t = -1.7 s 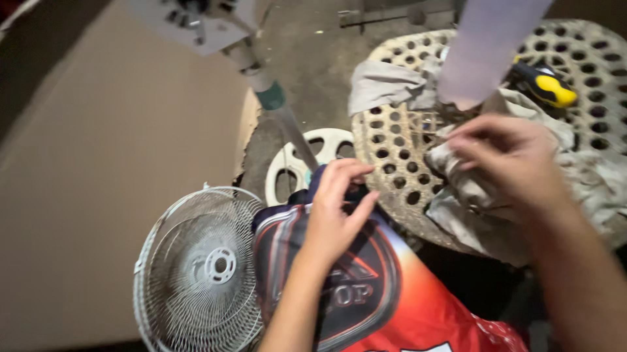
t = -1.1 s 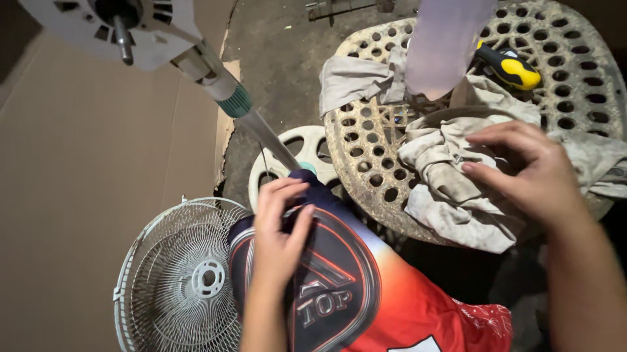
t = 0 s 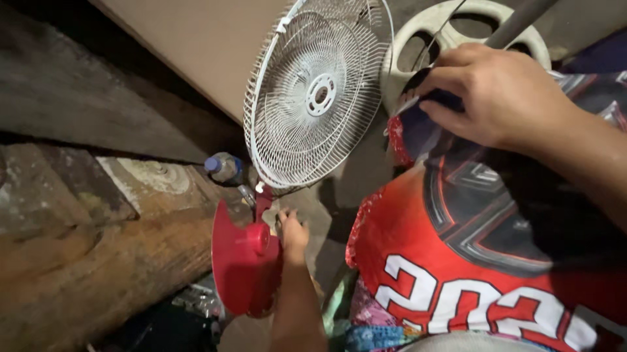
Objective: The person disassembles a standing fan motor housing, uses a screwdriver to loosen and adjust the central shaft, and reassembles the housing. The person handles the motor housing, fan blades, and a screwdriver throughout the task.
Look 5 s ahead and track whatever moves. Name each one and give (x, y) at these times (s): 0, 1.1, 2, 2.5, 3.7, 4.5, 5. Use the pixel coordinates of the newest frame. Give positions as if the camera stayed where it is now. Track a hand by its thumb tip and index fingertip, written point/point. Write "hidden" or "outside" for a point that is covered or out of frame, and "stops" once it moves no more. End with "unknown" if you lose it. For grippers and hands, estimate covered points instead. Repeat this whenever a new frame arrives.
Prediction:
left hand: (308, 222)/(297, 208) (582, 119)/(608, 98) unknown
right hand: (430, 112)/(426, 95) (604, 103)/(578, 86) unknown

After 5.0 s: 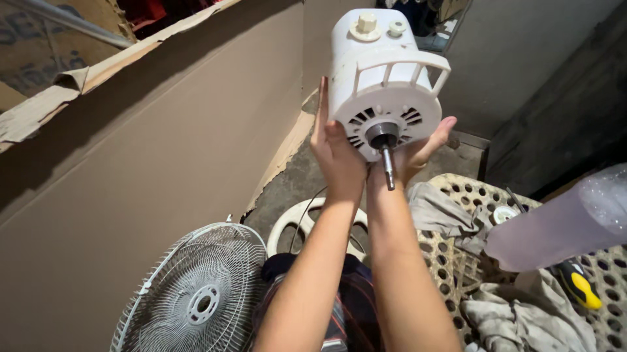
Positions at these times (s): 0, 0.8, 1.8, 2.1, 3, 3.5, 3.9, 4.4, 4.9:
white fan motor housing: (382, 88) (381, 96) (380, 104) (417, 101) (438, 110) (429, 121) (441, 110) (436, 105) (438, 99)
left hand: (331, 124)/(326, 81) (330, 149)/(330, 128) (351, 180)/(336, 138) (384, 129)/(366, 46) (392, 71)/(373, 7) (390, 76)/outside (373, 71)/(393, 4) (361, 110)/(372, 54) (380, 137)/(392, 78)
right hand: (455, 129)/(434, 104) (385, 159)/(379, 150) (369, 189)/(379, 152) (473, 87)/(468, 63) (404, 152)/(471, 153) (369, 206)/(413, 167) (380, 204)/(447, 167) (429, 172)/(492, 144) (446, 144)/(487, 116)

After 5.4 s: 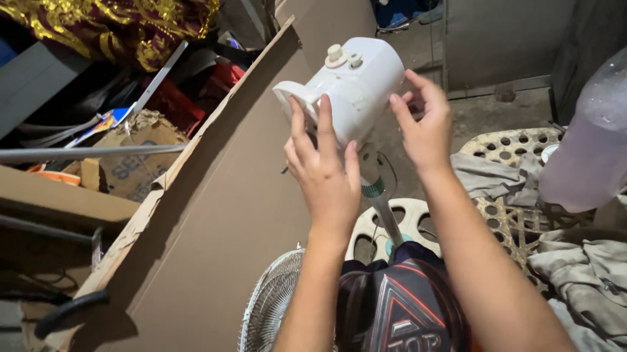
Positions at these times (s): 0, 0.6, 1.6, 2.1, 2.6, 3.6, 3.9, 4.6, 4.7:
white fan motor housing: (345, 95) (327, 113) (318, 116) (306, 116) (303, 122) (306, 120) (315, 114) (322, 105) (326, 106)
left hand: (353, 145)/(328, 99) (299, 129)/(269, 90) (305, 107)/(305, 77) (331, 133)/(306, 92) (327, 132)/(305, 100) (318, 146)/(276, 121) (335, 173)/(277, 133) (356, 179)/(298, 138) (354, 175)/(297, 131)
right hand: (391, 97)/(404, 70) (332, 145)/(335, 93) (376, 99)/(357, 76) (348, 102)/(330, 73) (350, 99)/(334, 77) (360, 101)/(348, 81) (364, 157)/(357, 108) (363, 156)/(360, 116) (369, 160)/(360, 116)

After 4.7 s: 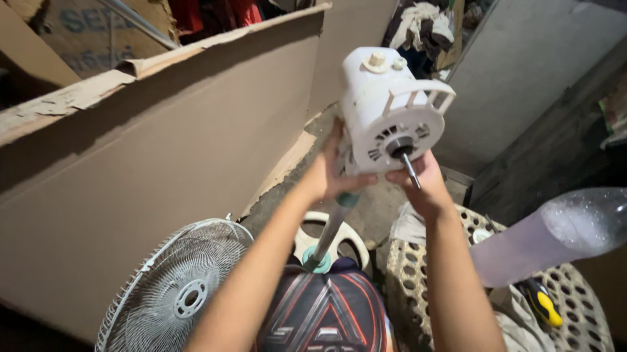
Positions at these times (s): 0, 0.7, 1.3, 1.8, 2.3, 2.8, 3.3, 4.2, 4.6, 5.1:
white fan motor housing: (390, 110) (401, 107) (397, 153) stops
yellow and black screwdriver: (539, 298) (539, 298) (539, 298) (539, 298) (539, 298) (563, 298) (601, 306) outside outside (492, 303)
small silver screw: hidden hidden hidden hidden hidden hidden hidden hidden (444, 269) (333, 249)
left hand: (375, 186)/(339, 115) (372, 176)/(337, 86) (354, 200)/(332, 168) (458, 316)/(465, 278) outside outside outside outside (438, 271)/(441, 271) (326, 258)/(327, 248)
right hand: (388, 180)/(399, 138) (389, 184)/(388, 132) (413, 203)/(420, 184) outside/(549, 346) (620, 343)/outside (556, 310)/(570, 296) (590, 315)/(605, 306) outside outside (495, 319)/(491, 276)

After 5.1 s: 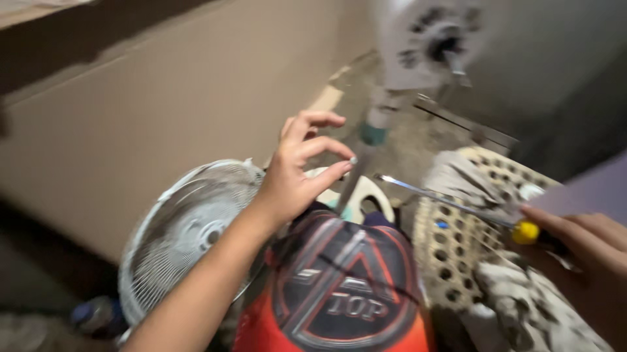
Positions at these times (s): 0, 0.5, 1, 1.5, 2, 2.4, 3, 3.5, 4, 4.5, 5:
white fan motor housing: (436, 39) (436, 39) (436, 39) (436, 39) (436, 39) (436, 39) (436, 39) (456, 12) (448, 14) (451, 8) outside
yellow and black screwdriver: (527, 233) (474, 197) (459, 197) (434, 198) (466, 215) (534, 238) (576, 217) (562, 196) (546, 196) (584, 187) (595, 187)
small silver screw: (353, 160) (305, 148) (298, 152) (280, 141) (380, 73) (544, 56) (476, 84) (483, 58) (474, 57) hidden hidden
left hand: (345, 170)/(346, 159) (298, 155)/(297, 147) (295, 159)/(288, 151) (282, 144)/(273, 139) (367, 82)/(373, 70) (520, 62)/(544, 36) (540, 17)/outside outside (507, 2)/outside (520, 0)/outside (523, 3)/outside
right hand: (528, 252)/(528, 207) (479, 218)/(477, 172) (466, 217)/(462, 170) (440, 216)/(452, 193) (463, 236)/(466, 223) (527, 252)/(522, 236) (557, 233)/(554, 227) (563, 209)/(548, 210) (551, 204)/(530, 207) (575, 203)/(568, 204) (552, 208)/(566, 208)

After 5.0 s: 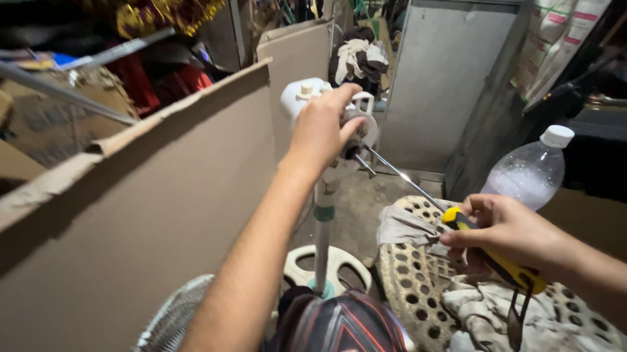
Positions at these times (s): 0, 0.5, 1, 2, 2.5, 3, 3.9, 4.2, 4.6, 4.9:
yellow and black screwdriver: (455, 218) (461, 220) (459, 213) (471, 191) (483, 190) (470, 200) (474, 200) (468, 191) (475, 187) (473, 184)
left hand: (363, 121)/(358, 90) (365, 122)/(360, 88) (368, 122)/(366, 87) (381, 121)/(368, 89) (362, 106)/(366, 85) (413, 160)/(436, 134) (440, 182)/(449, 162) (440, 176)/(450, 157) (439, 174)/(445, 155) (426, 166)/(442, 150)
right hand: (444, 236)/(455, 232) (457, 220)/(460, 231) (457, 207)/(455, 232) (466, 202)/(473, 192) (483, 207)/(510, 204) (467, 208)/(475, 216) (555, 274)/(552, 224) (599, 249)/(620, 195) (532, 239)/(552, 191) (549, 218)/(529, 191)

